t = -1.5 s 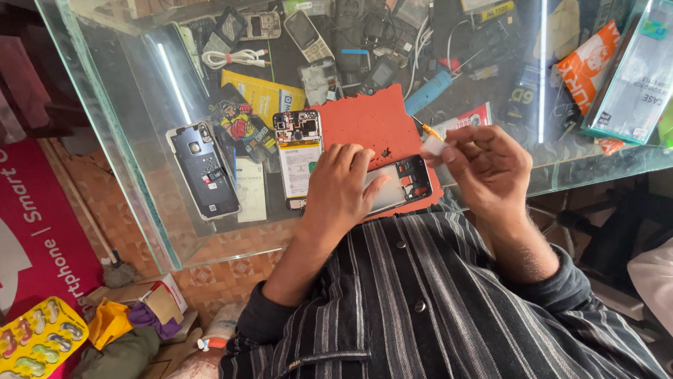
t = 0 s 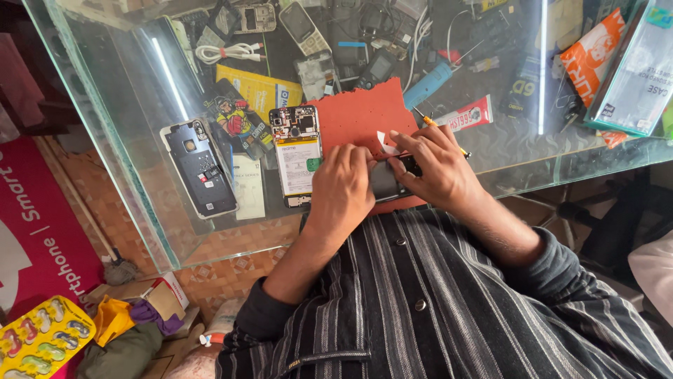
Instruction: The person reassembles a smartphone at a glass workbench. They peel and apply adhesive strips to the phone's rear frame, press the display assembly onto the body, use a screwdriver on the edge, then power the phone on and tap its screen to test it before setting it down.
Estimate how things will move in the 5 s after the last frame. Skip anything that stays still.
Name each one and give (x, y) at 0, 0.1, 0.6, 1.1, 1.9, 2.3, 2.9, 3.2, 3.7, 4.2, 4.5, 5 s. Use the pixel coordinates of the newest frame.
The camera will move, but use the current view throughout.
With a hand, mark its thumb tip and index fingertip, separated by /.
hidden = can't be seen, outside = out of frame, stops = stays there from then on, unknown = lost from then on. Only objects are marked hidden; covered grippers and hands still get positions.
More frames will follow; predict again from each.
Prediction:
white adhesive strip: (387, 143) (390, 148) (384, 186) (392, 177) (411, 173) (412, 174) (424, 184) (404, 180) (392, 193) (391, 193) (395, 187) (406, 196)
black phone rear frame: (383, 181) (387, 190) (390, 227) (390, 222) (401, 229) (404, 229) (406, 230) (400, 241) (399, 248) stops
left hand: (372, 167)/(368, 163) (375, 171)/(370, 167) (383, 202)/(379, 202) (386, 199)/(380, 196) (392, 210)/(381, 206) (395, 213)/(384, 202) (393, 224)/(386, 213) (390, 220)/(380, 218) (387, 214)/(380, 217) (387, 206)/(386, 207) (385, 203)/(388, 202) (387, 212)/(390, 209)
right hand: (395, 164)/(392, 132) (403, 168)/(398, 137) (408, 207)/(400, 176) (407, 194)/(407, 168) (416, 197)/(429, 183) (415, 204)/(432, 190) (417, 210)/(435, 200) (413, 201)/(425, 197) (412, 209)/(415, 200) (411, 210)/(409, 202) (411, 208)/(409, 193) (412, 221)/(409, 203)

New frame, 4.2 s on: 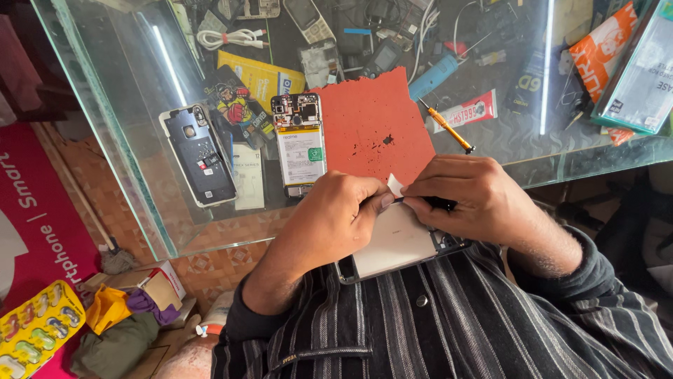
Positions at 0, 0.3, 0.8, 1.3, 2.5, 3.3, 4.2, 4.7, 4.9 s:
white adhesive strip: (394, 185) (399, 179) (410, 188) (407, 188) hidden hidden hidden (418, 188) (419, 184)
left hand: (390, 198)/(388, 199) (388, 195)/(390, 194) (390, 204)/(392, 201) (390, 202)/(397, 200) (384, 201)/(387, 202) (409, 206)/(404, 207) (410, 200)/(405, 199) (412, 204)/(406, 203) (414, 202)/(399, 205)
right hand: (414, 203)/(412, 194) (414, 201)/(413, 185) (415, 214)/(412, 196) (411, 214)/(418, 201) (452, 194)/(441, 190) (440, 199)/(443, 198) (426, 200)/(428, 186) (434, 199)/(433, 189) (428, 207)/(432, 190)

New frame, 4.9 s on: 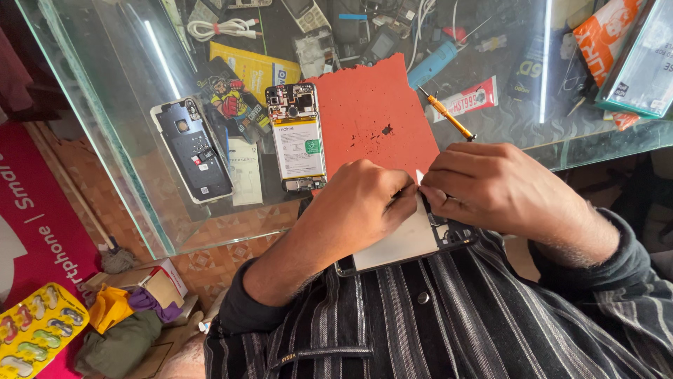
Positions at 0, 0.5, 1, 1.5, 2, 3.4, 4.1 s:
white adhesive strip: (420, 177) (419, 176) (419, 176) (419, 176) (457, 193) hidden (412, 189)
black phone rear frame: (404, 232) (407, 236) (411, 240) (412, 191) (419, 197) (429, 190) (423, 191)
left hand: (415, 196)/(399, 198) (415, 199)/(408, 199) (415, 203)/(422, 198) (421, 193)/(400, 153) (424, 213)/(421, 197) (419, 198)/(427, 182) (416, 196)/(430, 188)
right hand: (429, 201)/(433, 183) (441, 195)/(432, 183) (456, 193)/(436, 186) (443, 179)/(454, 166) (482, 180)/(487, 131) (431, 192)/(423, 153) (426, 187)/(428, 152)

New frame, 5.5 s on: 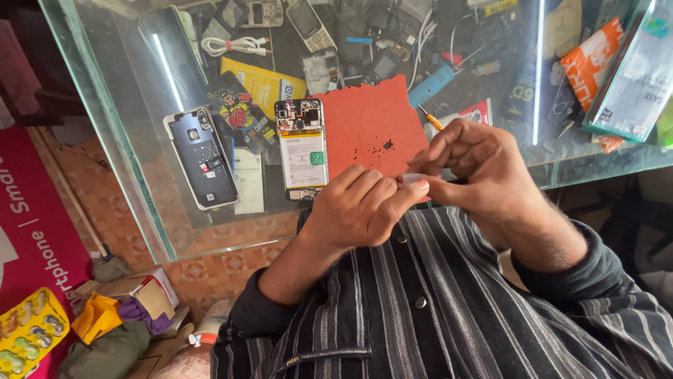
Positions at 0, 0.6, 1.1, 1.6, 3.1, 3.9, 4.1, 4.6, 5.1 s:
white adhesive strip: (413, 179) (365, 139) (364, 142) hidden (385, 151) (385, 137) hidden hidden hidden
black phone rear frame: (408, 183) (363, 147) (365, 150) (367, 153) (374, 159) (378, 160) (381, 152) (392, 158) (378, 144)
left hand: (414, 189)/(417, 179) (370, 146)/(362, 143) (376, 152)/(361, 151) (379, 153)/(368, 154) (382, 162)/(362, 169) (383, 150)/(355, 147) (363, 137)/(352, 126) (369, 135)/(359, 147) (358, 139)/(344, 164)
right hand: (427, 185)/(435, 160) (379, 140)/(373, 112) (384, 138)/(375, 114) (385, 144)/(375, 114) (408, 110)/(408, 123) (415, 116)/(394, 120) (425, 110)/(406, 107) (413, 119)/(402, 129) (403, 130)/(400, 122)

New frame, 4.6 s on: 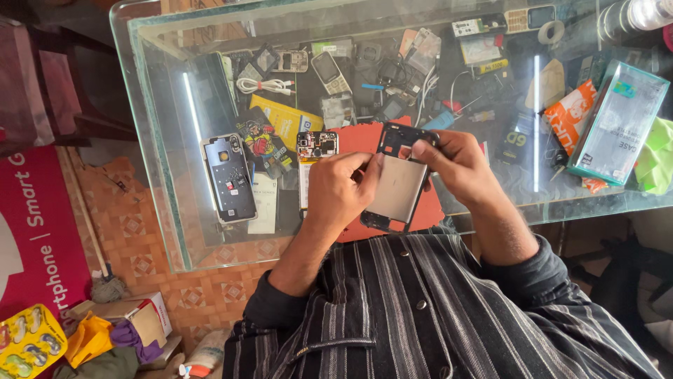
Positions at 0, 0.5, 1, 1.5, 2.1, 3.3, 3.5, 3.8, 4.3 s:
black phone rear frame: (399, 177) (386, 165) (378, 167) (408, 139) (398, 150) (388, 148) (387, 148) (384, 155) (410, 211)
phone body with exposed battery: (317, 171) (317, 171) (317, 171) (321, 171) (358, 152) (376, 151) (376, 151) (376, 157) (408, 210)
left hand: (380, 155)/(371, 165) (371, 157)/(358, 177) (333, 142)/(339, 151) (345, 167)/(291, 145) (318, 150)/(352, 129) (345, 148)/(376, 117) (362, 151)/(376, 119) (382, 162)/(379, 126) (409, 223)/(419, 181)
right hand: (416, 145)/(407, 154) (408, 156)/(405, 149) (420, 155)/(373, 173) (429, 154)/(411, 133) (390, 194)/(413, 137) (376, 195)/(392, 142) (377, 197)/(391, 143) (383, 210)/(389, 155) (426, 216)/(425, 186)

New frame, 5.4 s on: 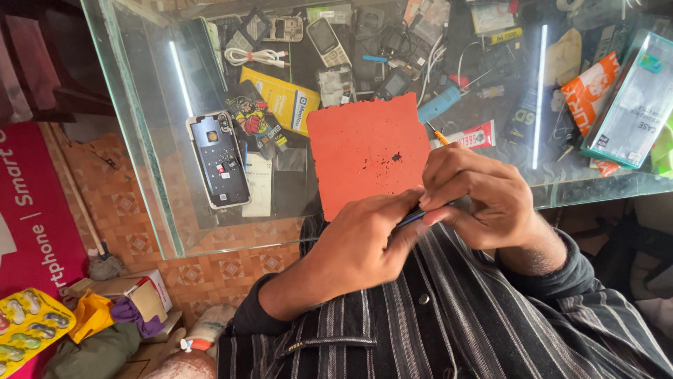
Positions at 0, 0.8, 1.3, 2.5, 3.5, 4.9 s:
white adhesive strip: hidden hidden hidden (423, 201) (403, 166) (393, 153)
black phone rear frame: (412, 217) (421, 224) (418, 220) (403, 196) (394, 170) (390, 155)
phone body with exposed battery: (412, 220) (421, 226) (418, 222) (401, 198) (394, 173) (390, 157)
left hand: (418, 229)/(420, 201) (415, 236)/(426, 220) (416, 230)/(422, 223) (391, 184)/(411, 185) (390, 177)/(390, 165) (378, 165)/(376, 147)
right hand: (420, 214)/(431, 201) (438, 221)/(441, 210) (434, 216)/(434, 206) (454, 179)/(450, 140) (415, 172)/(419, 160) (425, 154)/(422, 140)

